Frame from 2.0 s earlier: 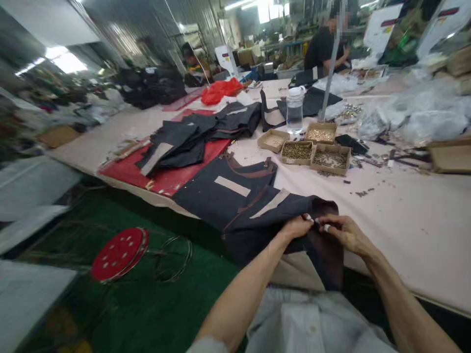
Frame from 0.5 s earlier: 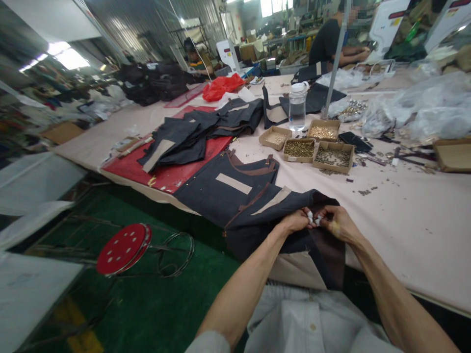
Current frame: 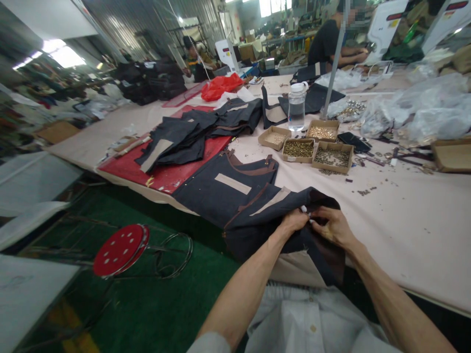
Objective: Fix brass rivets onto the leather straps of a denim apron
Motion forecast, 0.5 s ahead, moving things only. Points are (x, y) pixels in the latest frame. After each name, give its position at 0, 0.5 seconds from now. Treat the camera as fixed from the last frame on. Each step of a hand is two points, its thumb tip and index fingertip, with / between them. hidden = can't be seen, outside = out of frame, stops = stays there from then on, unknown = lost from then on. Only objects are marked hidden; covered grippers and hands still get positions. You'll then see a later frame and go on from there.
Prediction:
left hand: (311, 218)/(310, 216) (302, 217)/(300, 215)

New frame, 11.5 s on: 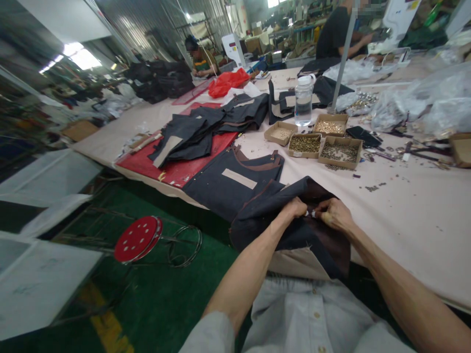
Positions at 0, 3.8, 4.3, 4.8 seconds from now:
dark denim apron with brown leather trim: (291, 225) (289, 227) (288, 237) (305, 273)
right hand: (319, 213)/(317, 212) (338, 213)/(349, 204) (329, 214)/(319, 209) (327, 236)/(311, 239)

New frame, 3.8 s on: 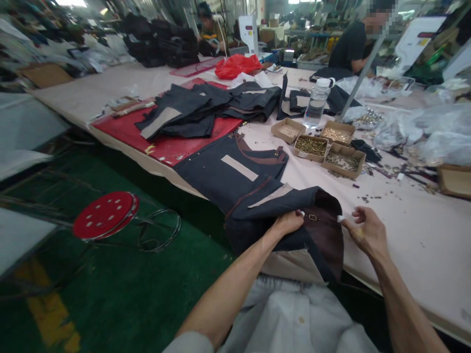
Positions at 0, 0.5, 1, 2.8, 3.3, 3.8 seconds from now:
dark denim apron with brown leather trim: (286, 226) (295, 235) (357, 270) (312, 219) (314, 208) (299, 206)
right hand: (339, 218)/(349, 211) (340, 216)/(333, 210) (382, 233)/(380, 232) (349, 186)/(348, 180) (365, 220)/(366, 212) (326, 233)/(321, 222)

